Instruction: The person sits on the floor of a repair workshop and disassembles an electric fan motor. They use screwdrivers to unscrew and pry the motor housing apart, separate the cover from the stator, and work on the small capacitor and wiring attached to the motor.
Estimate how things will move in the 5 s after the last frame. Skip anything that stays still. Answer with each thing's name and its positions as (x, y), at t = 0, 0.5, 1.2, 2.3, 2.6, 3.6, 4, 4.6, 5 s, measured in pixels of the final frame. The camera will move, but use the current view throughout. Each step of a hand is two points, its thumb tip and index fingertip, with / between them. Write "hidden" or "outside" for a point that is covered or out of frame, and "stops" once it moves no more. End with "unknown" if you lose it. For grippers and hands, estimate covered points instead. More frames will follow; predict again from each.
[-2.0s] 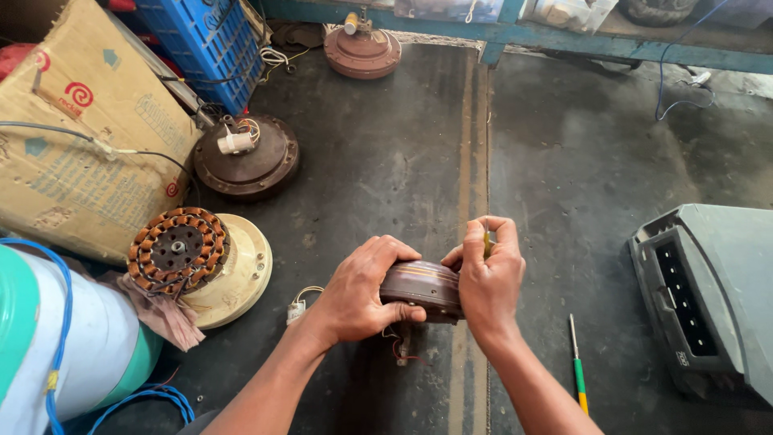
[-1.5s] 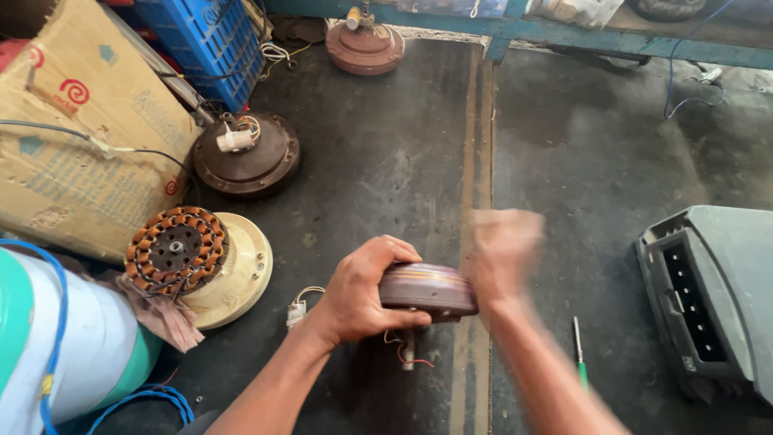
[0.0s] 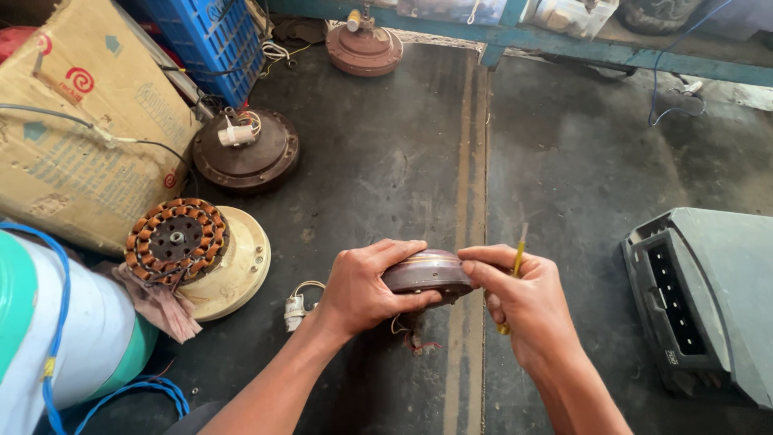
small yellow screwdriver: (515, 273) (500, 274) (494, 278) (492, 289) (497, 274) (494, 265) (502, 268) (501, 271) (493, 267)
right hand: (468, 267)/(461, 256) (447, 280)/(446, 267) (450, 276)/(443, 264) (453, 281)/(444, 262) (454, 281)/(447, 270) stops

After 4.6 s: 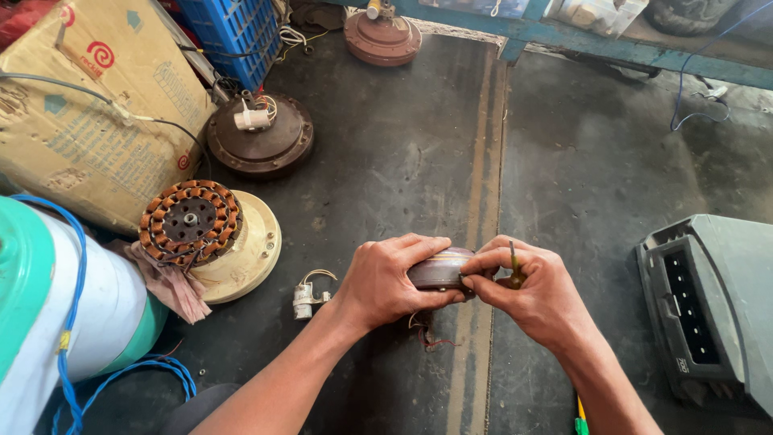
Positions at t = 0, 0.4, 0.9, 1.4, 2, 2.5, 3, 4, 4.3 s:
brown fan motor housing: (438, 271) (437, 269) (439, 271) (438, 270) (437, 269) (438, 268) (438, 269) (453, 283) (454, 282)
small yellow screwdriver: (516, 269) (507, 264) (511, 267) (509, 266) (480, 268) (476, 262) (471, 256) (477, 369) (477, 369)
long green and yellow screwdriver: (580, 411) (580, 411) (580, 411) (580, 411) (580, 411) (580, 411) (580, 411) (610, 364) (611, 366)
right hand: (468, 283)/(464, 274) (467, 278)/(464, 270) (471, 277)/(467, 264) (469, 277)/(465, 264) (461, 278)/(475, 268) (460, 261)/(482, 261) (464, 275)/(478, 265) (631, 406)/(635, 373) (661, 413)/(658, 347)

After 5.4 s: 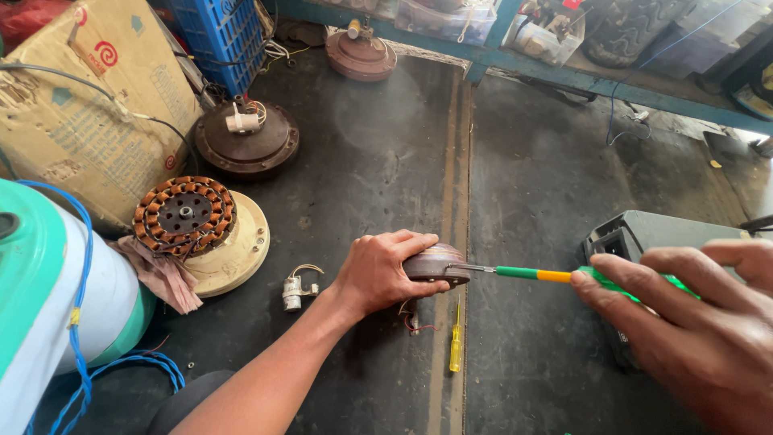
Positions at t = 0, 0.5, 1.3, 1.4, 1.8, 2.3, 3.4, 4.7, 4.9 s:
long green and yellow screwdriver: (551, 275) (541, 245) (539, 234) (543, 246) (543, 249) (551, 253) (545, 242) (543, 246) (552, 259)
right hand: (633, 330)/(580, 271) (603, 262)/(584, 225) (586, 250)/(604, 226) (598, 254)/(625, 234) (596, 261)/(604, 231) (602, 271)/(616, 238) (576, 261)/(600, 232) (567, 264)/(589, 235) (600, 278)/(627, 246)

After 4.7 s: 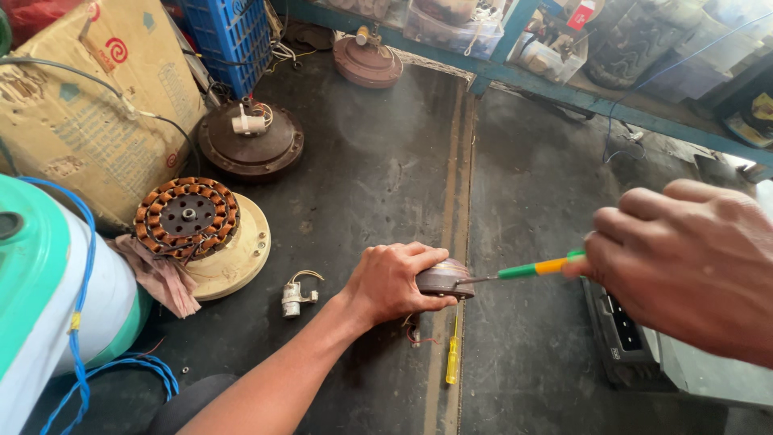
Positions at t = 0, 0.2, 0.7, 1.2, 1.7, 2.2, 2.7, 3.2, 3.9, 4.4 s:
long green and yellow screwdriver: (546, 267) (552, 278) (553, 282) (557, 286) (555, 280) (556, 277) (557, 276) (549, 278) stops
right hand: (571, 287)/(594, 260) (601, 302)/(627, 272) (602, 312)/(598, 269) (612, 317)/(601, 276) (595, 297)/(611, 276) (601, 299)/(595, 261) (601, 305)/(592, 268) (601, 305)/(586, 262) (619, 301)/(570, 263) (569, 297)/(579, 287)

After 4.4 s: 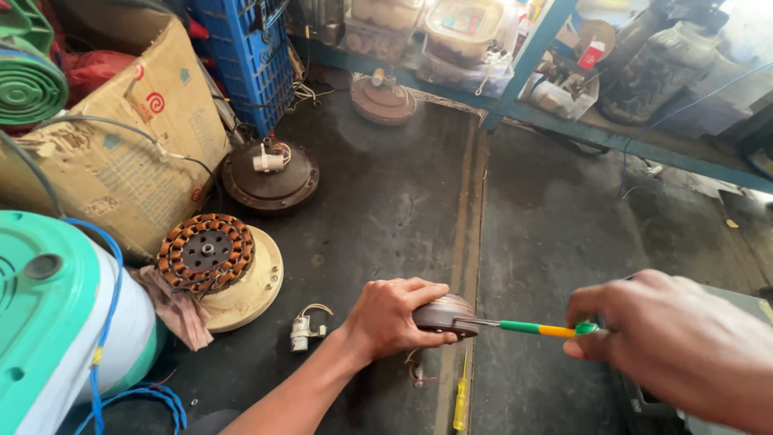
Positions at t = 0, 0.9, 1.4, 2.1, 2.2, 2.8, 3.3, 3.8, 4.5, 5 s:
brown fan motor housing: (442, 315) (447, 323) (420, 290) (395, 301) (392, 302) (398, 303) (387, 301) stops
small yellow screwdriver: (461, 399) (461, 399) (461, 399) (461, 399) (458, 387) (484, 392) (479, 379) (472, 353) (416, 269) (450, 279)
long green and yellow screwdriver: (551, 330) (550, 324) (500, 325) (507, 359) stops
white capacitor with wires: (300, 334) (300, 334) (300, 334) (300, 334) (300, 334) (300, 334) (300, 334) (319, 308) (381, 339) (388, 343)
left hand: (452, 340)/(444, 289) (454, 346)/(449, 296) (431, 288)/(414, 254) (363, 255)/(367, 276) (359, 259)/(360, 272) (401, 313)/(408, 280) (318, 353)/(309, 313) (339, 320)/(324, 292) (402, 365)/(379, 313) (405, 371)/(391, 317)
right hand: (575, 349)/(587, 337) (580, 358)/(595, 344) (520, 338)/(521, 354) (448, 404)/(471, 381) (441, 409)/(463, 370) (468, 404)/(466, 369) (461, 393)/(459, 366) (446, 353)/(442, 334) (395, 292)/(386, 275) (415, 291)/(411, 286)

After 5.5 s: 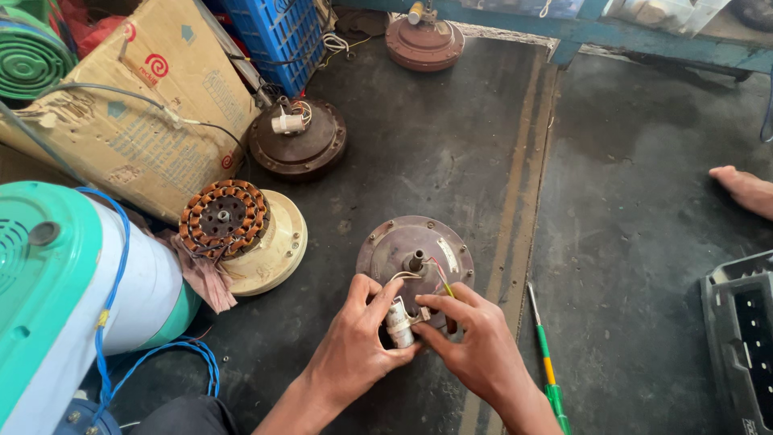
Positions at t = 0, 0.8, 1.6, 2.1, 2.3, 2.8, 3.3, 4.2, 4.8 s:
small yellow screwdriver: (447, 288) (465, 269) (455, 248) (448, 244) (442, 246) (478, 272) (457, 316) (458, 308) (454, 305)
white capacitor with wires: (399, 325) (417, 302) (405, 275) (397, 260) (398, 265) (402, 269) stops
left hand: (415, 350)/(400, 280) (416, 333)/(378, 295) (405, 306)/(369, 254) (394, 286)/(384, 245) (401, 291)/(392, 241) (412, 293)/(395, 245) (421, 298)/(396, 251) stops
right hand: (418, 330)/(421, 299) (438, 298)/(437, 272) (426, 276)/(430, 253) (411, 274)/(424, 251) (414, 276)/(425, 251) (450, 284)/(470, 246) (446, 329)/(454, 294) (451, 313)/(455, 290) (443, 310)/(449, 287)

